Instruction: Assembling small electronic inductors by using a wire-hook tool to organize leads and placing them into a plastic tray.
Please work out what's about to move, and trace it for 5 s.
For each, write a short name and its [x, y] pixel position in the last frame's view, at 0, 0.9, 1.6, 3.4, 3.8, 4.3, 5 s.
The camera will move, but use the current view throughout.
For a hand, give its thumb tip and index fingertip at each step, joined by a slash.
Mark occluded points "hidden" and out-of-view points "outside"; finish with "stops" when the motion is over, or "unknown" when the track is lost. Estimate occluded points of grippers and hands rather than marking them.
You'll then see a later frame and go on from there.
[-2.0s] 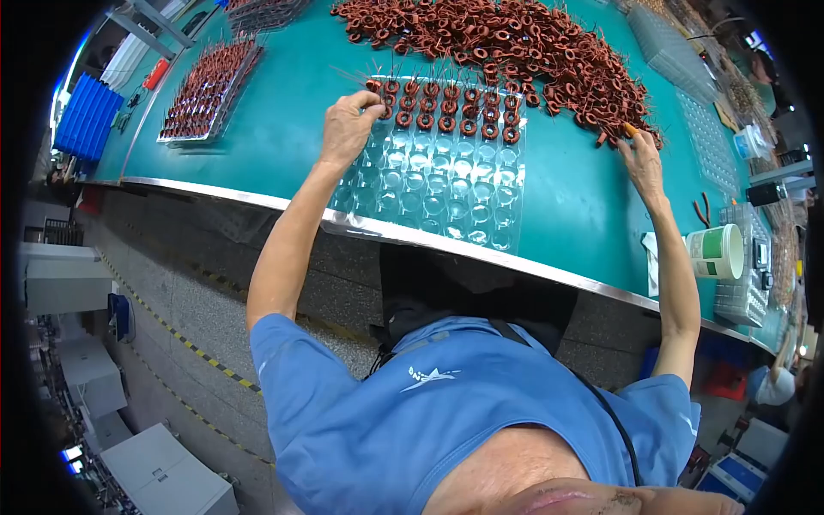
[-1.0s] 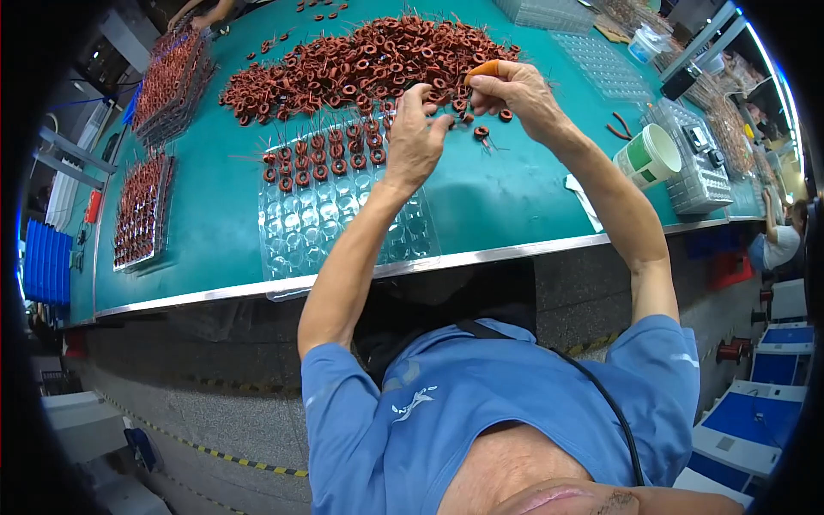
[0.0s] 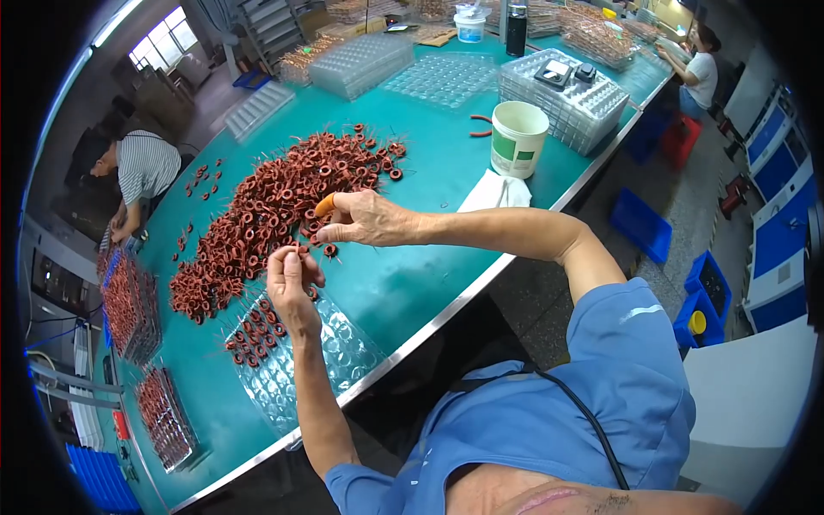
copper-wound ring inductor: [296, 254] hidden [281, 288] [323, 330] [320, 335] [317, 333] [334, 328]
left hand: [288, 251]/[299, 249] [298, 252]/[312, 251] [278, 279]/[287, 273] [326, 325]/[337, 311] [317, 329]/[328, 321] [319, 334]/[314, 316] [342, 339]/[329, 328]
right hand: [320, 237]/[325, 213] [327, 266]/[321, 262] [326, 247]/[321, 246] [335, 295]/[339, 298] [329, 298]/[328, 299] [319, 290]/[323, 296] [327, 306]/[342, 322]

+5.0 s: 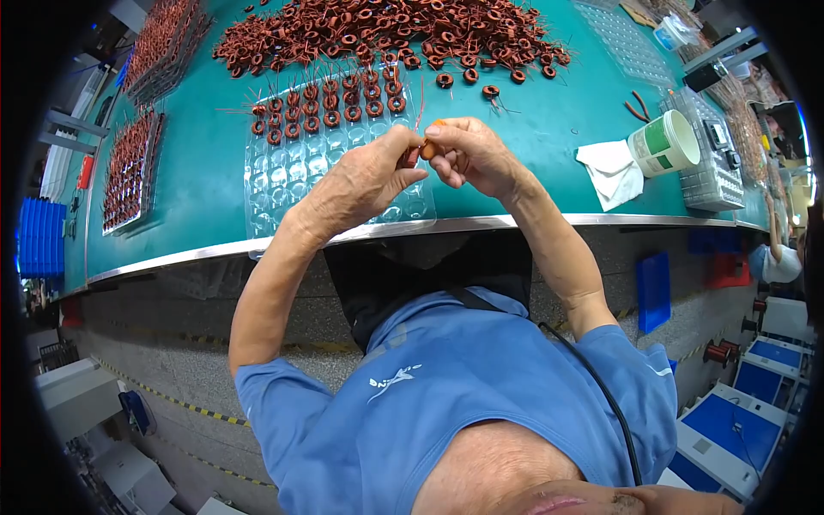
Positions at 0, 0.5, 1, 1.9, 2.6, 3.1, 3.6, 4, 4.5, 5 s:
copper-wound ring inductor: [415, 153] [379, 129] [392, 152] [350, 184] [254, 146] stops
copper-wound ring inductor: [491, 91] [491, 91] [491, 91] [491, 91] [491, 91] [491, 91] [476, 107] [436, 200] [420, 196] [404, 193]
left hand: [420, 171]/[412, 149] [398, 142]/[378, 116] [394, 162]/[396, 134] [364, 175]/[371, 165] [329, 203]/[320, 191] [338, 204]/[330, 187] [365, 200]/[350, 173] [422, 180]/[443, 172] [453, 207]/[457, 201] [394, 185]/[413, 186]
right hand: [430, 127]/[429, 153] [457, 119]/[447, 138] [422, 116]/[417, 147] [378, 165]/[387, 122] [246, 135]/[242, 124] [471, 46]/[477, 23] [475, 120]/[481, 89] [465, 193]/[469, 145] [473, 176]/[457, 169] [451, 172]/[445, 171]

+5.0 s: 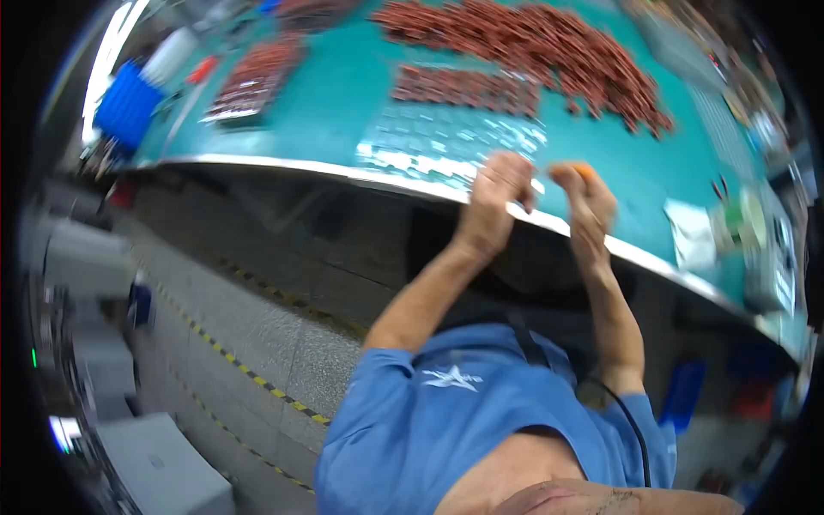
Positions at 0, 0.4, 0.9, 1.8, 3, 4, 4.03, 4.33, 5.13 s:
copper-wound ring inductor: [521, 168] [511, 162] [518, 184] [509, 180] [508, 193] [389, 105] stops
left hand: [513, 160]/[527, 170] [520, 164]/[529, 152] [533, 190]/[533, 177] [522, 188]/[522, 173] [511, 196]/[515, 183] [409, 106]/[408, 103] [403, 97]/[402, 95] [383, 106]/[380, 103] [566, 115]/[570, 106]
right hand: [561, 171]/[554, 171] [561, 180]/[553, 172] [563, 171]/[544, 183] [575, 178]/[561, 179] [534, 179]/[529, 190] [590, 97]/[598, 78] [597, 97]/[604, 77] [597, 102]/[597, 94] [585, 104]/[576, 99]

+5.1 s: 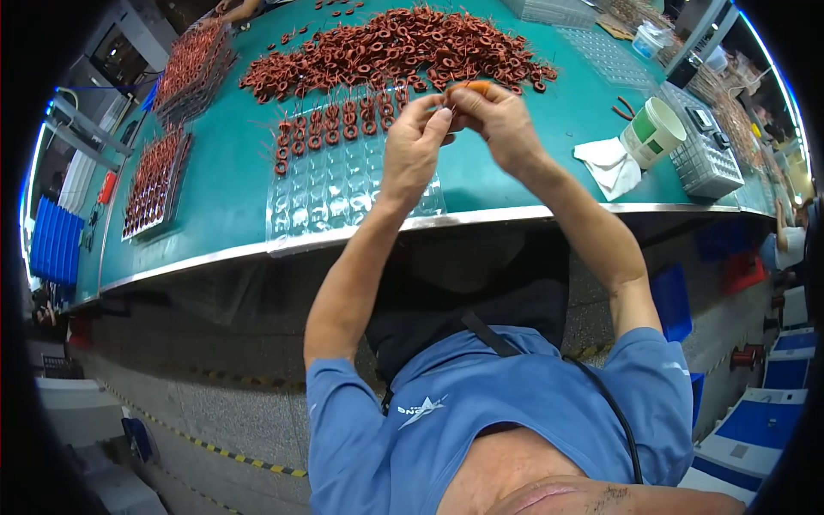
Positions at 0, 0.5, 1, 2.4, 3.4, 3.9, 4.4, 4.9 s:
copper-wound ring inductor: [449, 106] [457, 176] [421, 177] [408, 190] [427, 186] [404, 202] [388, 208] [363, 210]
left hand: [444, 109]/[448, 98] [453, 160]/[476, 165] [411, 161]/[426, 158] [423, 187]/[426, 180] [436, 192]/[430, 180] [403, 198]/[412, 190] [390, 203]/[405, 190] [369, 202]/[374, 190]
right hand: [460, 90]/[451, 89] [464, 141]/[463, 138] [460, 146]/[458, 141] [468, 152]/[472, 145] [447, 169]/[450, 181] [421, 193]/[415, 178] [419, 162]/[405, 187] [373, 187]/[373, 178]

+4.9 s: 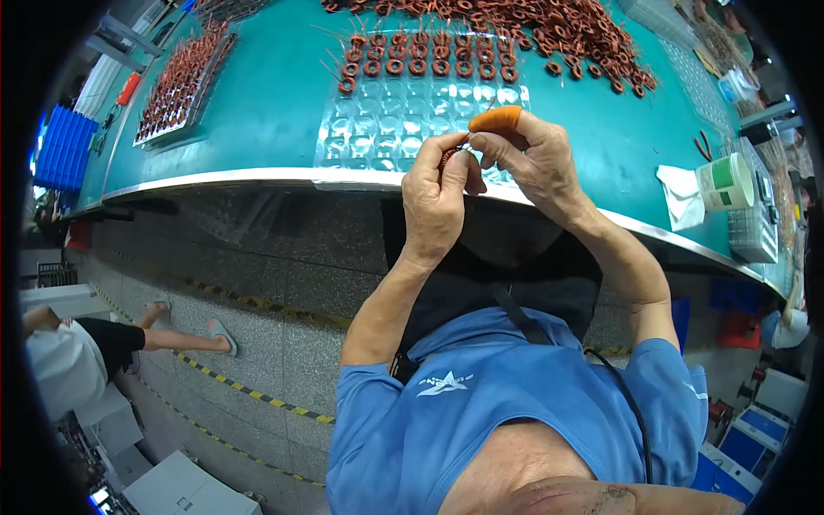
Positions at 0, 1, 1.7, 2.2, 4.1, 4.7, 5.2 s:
copper-wound ring inductor: [452, 158] hidden [370, 79] stops
copper-wound ring inductor: [552, 68] hidden [571, 72] [561, 150] [528, 178] [521, 167] [536, 172]
left hand: [463, 152]/[469, 139] [378, 149]/[377, 133] [369, 138]/[369, 125] [553, 138]/[565, 141] [533, 169]/[538, 166] [526, 160]/[536, 156] [533, 187]/[534, 164]
right hand: [477, 137]/[476, 126] outside [566, 68]/[563, 61] [571, 135]/[568, 127] [568, 146]/[558, 129] [563, 146]/[543, 141] [553, 163]/[539, 175]

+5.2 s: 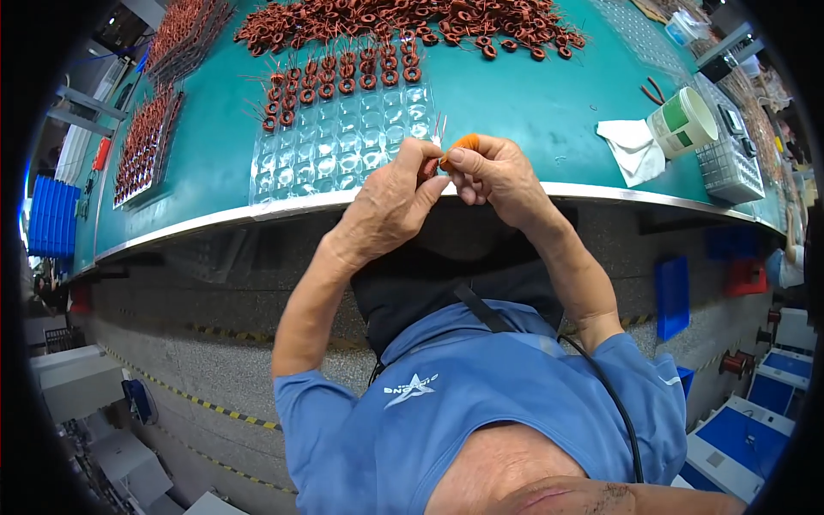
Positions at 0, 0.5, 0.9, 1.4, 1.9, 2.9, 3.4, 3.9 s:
copper-wound ring inductor: [431, 165] [429, 189] [419, 175] [417, 183] [425, 189] [310, 108] stops
left hand: [439, 179]/[434, 157] [424, 200]/[425, 194] [431, 184]/[425, 165] [416, 175]/[436, 175] [423, 180]/[445, 181] [359, 158]/[354, 145] [343, 158]/[343, 148] [414, 131]/[408, 107]
right hand: [453, 151]/[447, 166] [443, 174]/[443, 187] [445, 156]/[445, 171] [426, 168]/[423, 149] [455, 141]/[443, 152] [303, 90]/[307, 80] [474, 49]/[476, 32] [523, 32]/[518, 34]

